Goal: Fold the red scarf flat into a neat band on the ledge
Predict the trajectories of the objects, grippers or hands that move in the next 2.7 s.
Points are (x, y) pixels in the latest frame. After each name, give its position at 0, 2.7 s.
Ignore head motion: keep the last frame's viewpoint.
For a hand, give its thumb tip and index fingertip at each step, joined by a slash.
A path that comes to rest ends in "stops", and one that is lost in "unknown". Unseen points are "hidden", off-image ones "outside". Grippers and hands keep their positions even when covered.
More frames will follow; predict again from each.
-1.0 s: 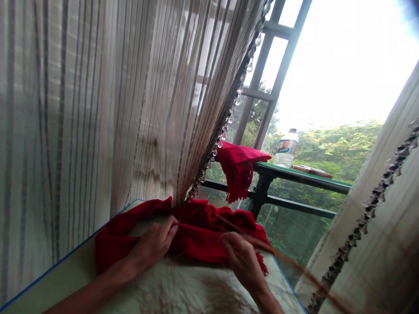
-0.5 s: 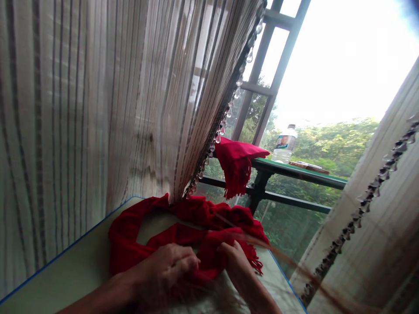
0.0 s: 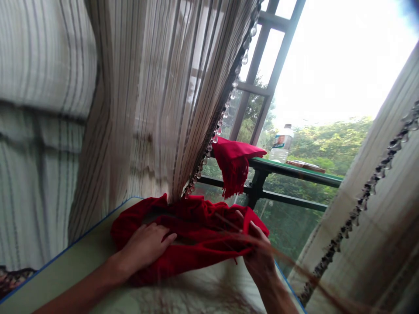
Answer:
red fringed scarf: (187, 244) (153, 246)
left hand: (174, 235)/(171, 237) (200, 257)/(205, 236)
right hand: (250, 221)/(244, 212) (197, 257)/(197, 241)

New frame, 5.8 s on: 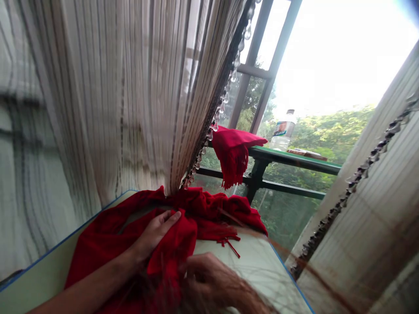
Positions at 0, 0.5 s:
red fringed scarf: (160, 253) (167, 261)
right hand: (191, 289)/(177, 279) (202, 263)/(200, 260)

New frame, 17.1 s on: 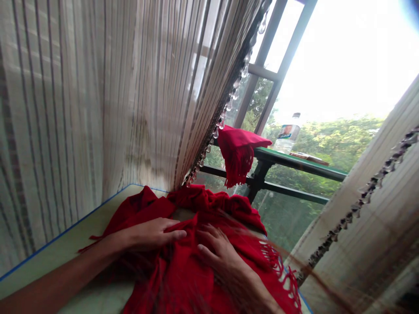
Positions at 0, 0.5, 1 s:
left hand: (188, 233)/(189, 236) (158, 199)/(146, 225) (172, 240)/(176, 232)
right hand: (199, 245)/(196, 232) (221, 267)/(216, 246) unknown

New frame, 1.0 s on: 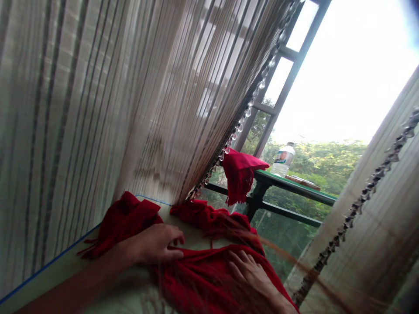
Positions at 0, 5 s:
red fringed scarf: (190, 270) (202, 238)
left hand: (180, 252)/(182, 245) (185, 234)/(187, 237)

